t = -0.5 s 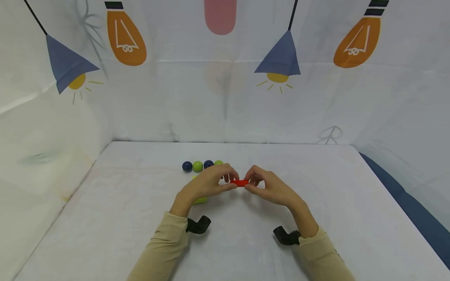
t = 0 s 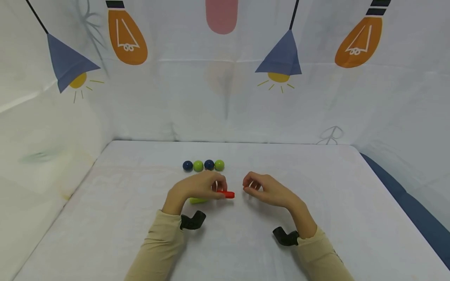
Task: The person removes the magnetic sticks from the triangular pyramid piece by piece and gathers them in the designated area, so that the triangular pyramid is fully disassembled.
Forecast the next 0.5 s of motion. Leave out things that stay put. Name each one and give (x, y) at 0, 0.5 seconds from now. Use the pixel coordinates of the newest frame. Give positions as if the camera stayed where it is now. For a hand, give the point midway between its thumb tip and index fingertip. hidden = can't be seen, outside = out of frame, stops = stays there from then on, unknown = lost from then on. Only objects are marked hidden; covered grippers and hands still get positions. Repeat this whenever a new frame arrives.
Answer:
red magnetic stick: (226, 194) (200, 202)
left hand: (223, 198) (194, 203)

